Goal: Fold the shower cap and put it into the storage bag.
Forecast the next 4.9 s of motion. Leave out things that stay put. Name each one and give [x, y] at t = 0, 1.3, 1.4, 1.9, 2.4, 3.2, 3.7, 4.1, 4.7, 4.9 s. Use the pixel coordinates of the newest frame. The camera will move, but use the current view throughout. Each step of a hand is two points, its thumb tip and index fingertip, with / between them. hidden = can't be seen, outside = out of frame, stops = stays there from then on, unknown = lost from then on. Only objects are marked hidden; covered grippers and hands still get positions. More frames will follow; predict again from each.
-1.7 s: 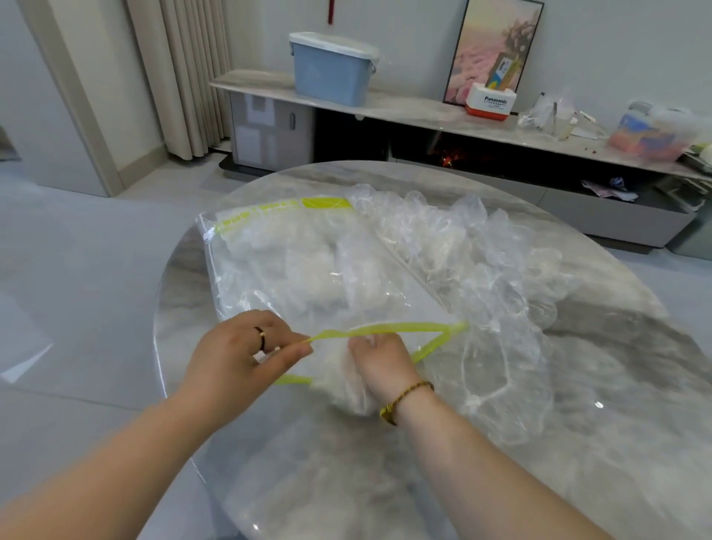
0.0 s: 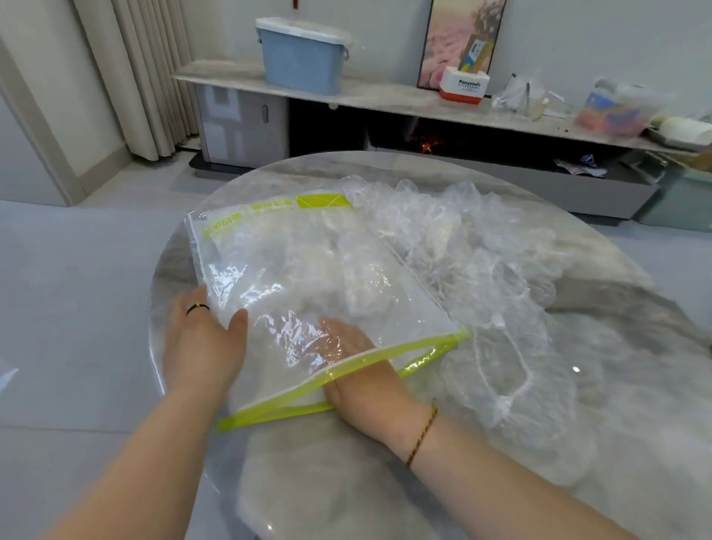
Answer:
clear plastic shower cap: [506, 373] [574, 398] [567, 414] [538, 430] [538, 417] [533, 449] [531, 452] [513, 466] [515, 451] [518, 452]
left hand: [237, 303]/[201, 285] [424, 485]/[466, 412] [418, 500]/[473, 414] [471, 506]/[488, 448] [475, 459]/[467, 419] [519, 425]/[479, 427] [530, 460]/[503, 378] [466, 404]/[469, 391] [461, 440]/[471, 409] [477, 431]/[482, 405]
right hand: [330, 375]/[311, 356] [556, 452]/[541, 453] [554, 466]/[541, 461] [563, 497]/[549, 435] [583, 432]/[604, 452] [550, 442]/[519, 424] [546, 462]/[504, 389] [560, 462]/[549, 466] [552, 508]/[513, 452] [543, 534]/[509, 478]

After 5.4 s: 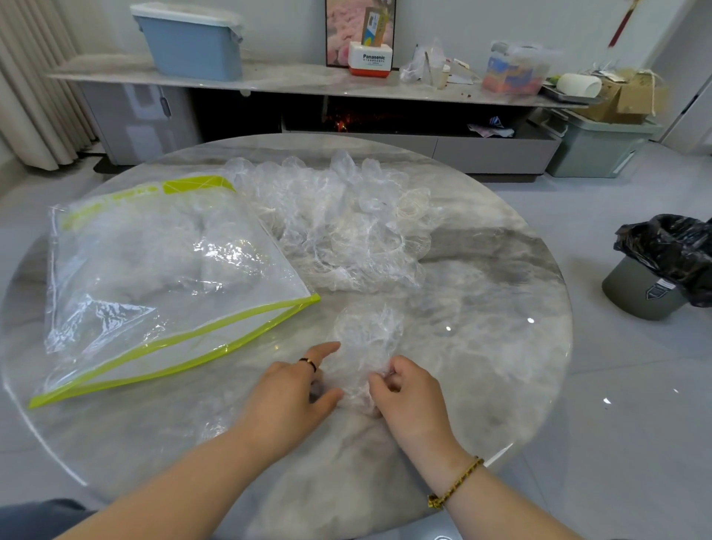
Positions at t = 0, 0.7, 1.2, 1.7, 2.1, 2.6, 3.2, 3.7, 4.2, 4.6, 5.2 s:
clear storage bag with green zipper: [167, 276] [167, 276] [167, 276] [167, 276] [167, 276] [167, 276] [167, 276] [168, 271] [143, 271] [142, 260] [145, 252]
clear plastic shower cap: [362, 359] [350, 347] [354, 349] [344, 368] [336, 385] [345, 381] [321, 362] [235, 376] [206, 255] [214, 223] [221, 210]
left hand: [352, 376]/[340, 325] [329, 355]/[318, 305] [328, 403]/[356, 364] [325, 344]/[322, 356] [324, 350]/[325, 327] [345, 378]/[331, 329] [314, 333]/[310, 352] [140, 390]/[140, 345] [106, 305]/[131, 296] [108, 304]/[135, 294] [114, 305]/[140, 305]
right hand: [371, 371]/[387, 391] [356, 391]/[349, 368] [358, 398]/[348, 382] [365, 360]/[360, 363] [349, 349]/[359, 351] [355, 358]/[370, 350] [329, 338]/[319, 342] [251, 344]/[258, 356] [209, 257]/[208, 254] [223, 257]/[221, 256] [224, 234]/[229, 204]

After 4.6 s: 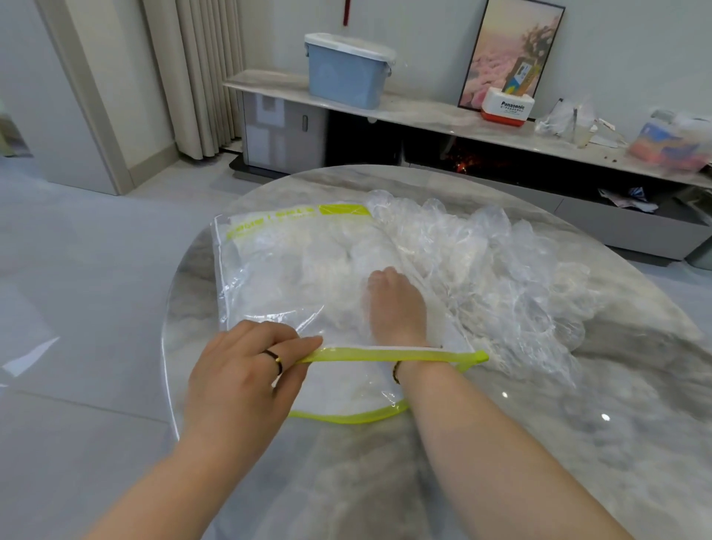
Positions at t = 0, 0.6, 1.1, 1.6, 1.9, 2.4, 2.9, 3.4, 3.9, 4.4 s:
clear storage bag with green zipper: [328, 301] [325, 289] [324, 287] [318, 290] stops
clear plastic shower cap: [380, 267] [375, 248] [382, 277] stops
clear plastic shower cap: hidden hidden hidden [525, 324] [549, 378] [502, 504] [494, 539] [476, 510] [475, 493] [481, 481]
left hand: [301, 347]/[314, 335] [294, 342]/[305, 340] [269, 349]/[279, 344] [370, 405]/[383, 362] [446, 455]/[460, 357] [429, 536]/[421, 539] outside [453, 526]/[430, 510] [471, 486]/[454, 473] [482, 508]/[443, 443]
right hand: [372, 300]/[368, 298] [367, 271]/[377, 241] [387, 372]/[384, 375] [497, 318]/[491, 319] [525, 431]/[491, 413] outside outside/[535, 539] [505, 465]/[510, 474] [497, 433]/[506, 418] [515, 481]/[504, 479]

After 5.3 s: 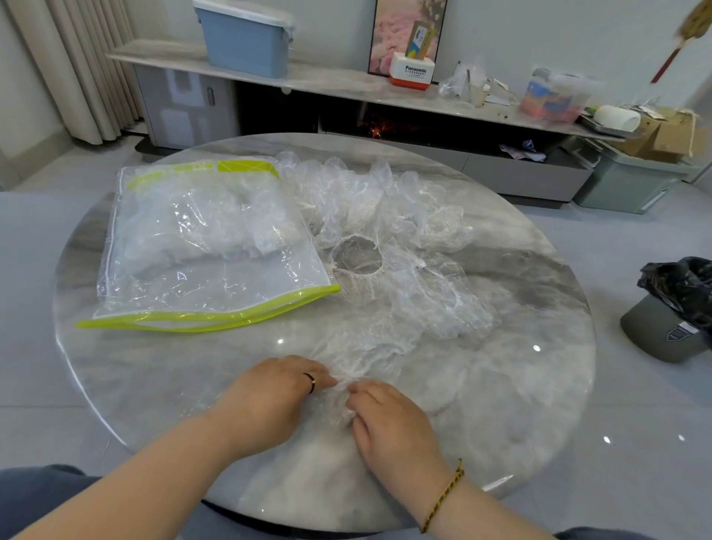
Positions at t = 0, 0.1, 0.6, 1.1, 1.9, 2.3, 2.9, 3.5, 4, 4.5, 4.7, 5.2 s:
clear storage bag with green zipper: [207, 243] [207, 243] [207, 243] [207, 243] [207, 243] [207, 243] [207, 243] [207, 243] [210, 243] [212, 243] [209, 245] [224, 265]
clear plastic shower cap: [354, 367] [352, 373] [347, 398] [340, 381] [337, 374] [326, 371] [329, 369] [308, 342] [332, 342] [326, 354] [324, 353] [270, 335]
left hand: [283, 434]/[332, 417] [288, 436]/[330, 421] [313, 420]/[298, 441] [324, 379]/[303, 399] [310, 403]/[330, 388] [302, 345]/[302, 339] [318, 352]/[305, 354] [300, 320]/[290, 324] [224, 346]/[220, 296] [220, 302]/[226, 296] [209, 291]/[222, 296] [237, 277]/[237, 274]
right hand: [351, 419]/[339, 427] [354, 424]/[340, 430] [357, 459]/[340, 413] [358, 367]/[376, 341] [358, 397]/[347, 371] [341, 349]/[354, 362] [342, 326]/[354, 339] [321, 322]/[312, 336] [339, 318]/[336, 302] [330, 326]/[326, 311] [327, 329]/[323, 314] [274, 301]/[264, 301]

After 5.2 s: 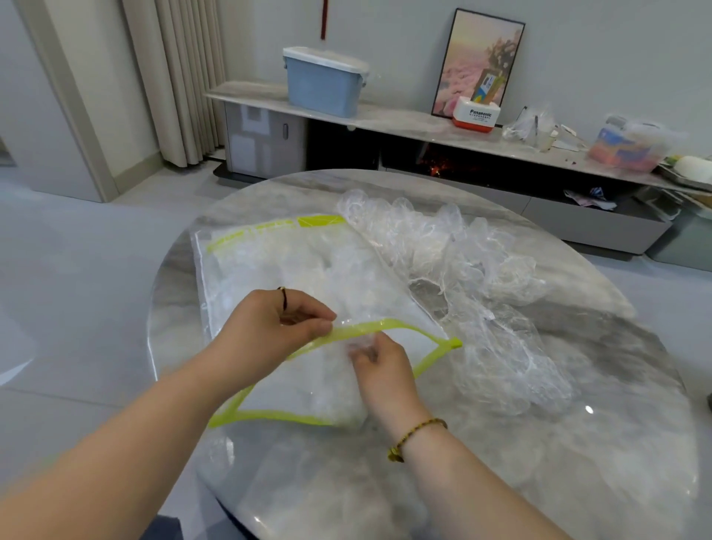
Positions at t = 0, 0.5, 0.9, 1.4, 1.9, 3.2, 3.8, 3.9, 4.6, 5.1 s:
clear storage bag with green zipper: [311, 306] [304, 323] [320, 316] [311, 316] [295, 307] [300, 311] stops
clear plastic shower cap: [343, 379] [301, 298] [303, 244] [282, 250] hidden hidden hidden hidden hidden hidden
clear plastic shower cap: hidden hidden hidden hidden hidden [459, 453] [463, 442] [475, 450] [431, 448] [423, 462]
clear plastic shower cap: [512, 362] [512, 362] [512, 362] [512, 362] [512, 362] [495, 430] [493, 420] [499, 413] [510, 443] [475, 400]
left hand: [326, 322]/[331, 321] [206, 291]/[212, 315] [228, 286]/[215, 286] [218, 287]/[204, 282] [207, 280]/[214, 293] [401, 503]/[424, 457] [427, 474]/[423, 438] [446, 478]/[432, 423] [405, 457]/[401, 366] [348, 482]/[367, 496]
right hand: [350, 344]/[339, 343] [311, 284]/[302, 269] [299, 227]/[310, 219] [273, 233]/[272, 212] [290, 276]/[293, 271] outside/[429, 473] [514, 452]/[487, 432] [548, 430]/[521, 418] [439, 497]/[401, 449] [497, 421]/[494, 391]

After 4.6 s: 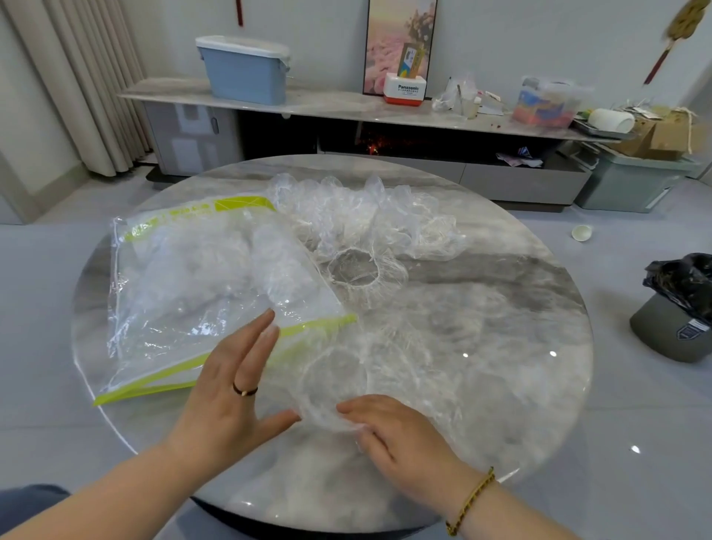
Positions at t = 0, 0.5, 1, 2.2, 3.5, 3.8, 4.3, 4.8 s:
clear plastic shower cap: [345, 387] [345, 403] [352, 405] [368, 369] [350, 378] [341, 409] [354, 394] [350, 386]
clear plastic shower cap: [406, 367] [392, 344] [429, 327] [454, 328] stops
left hand: [307, 393]/[289, 313] [273, 431]/[298, 442] [289, 443]/[308, 454] [326, 411]/[312, 409] [333, 368]/[321, 385] [322, 365]/[310, 371] [327, 408]/[338, 406] [329, 456]/[332, 438]
right hand: [344, 422]/[325, 396] [413, 358]/[412, 334] [459, 336]/[458, 314] [413, 373]/[416, 402] [370, 388]/[364, 379] [383, 412]/[372, 421] [394, 425]/[360, 398] [376, 397]/[360, 389]

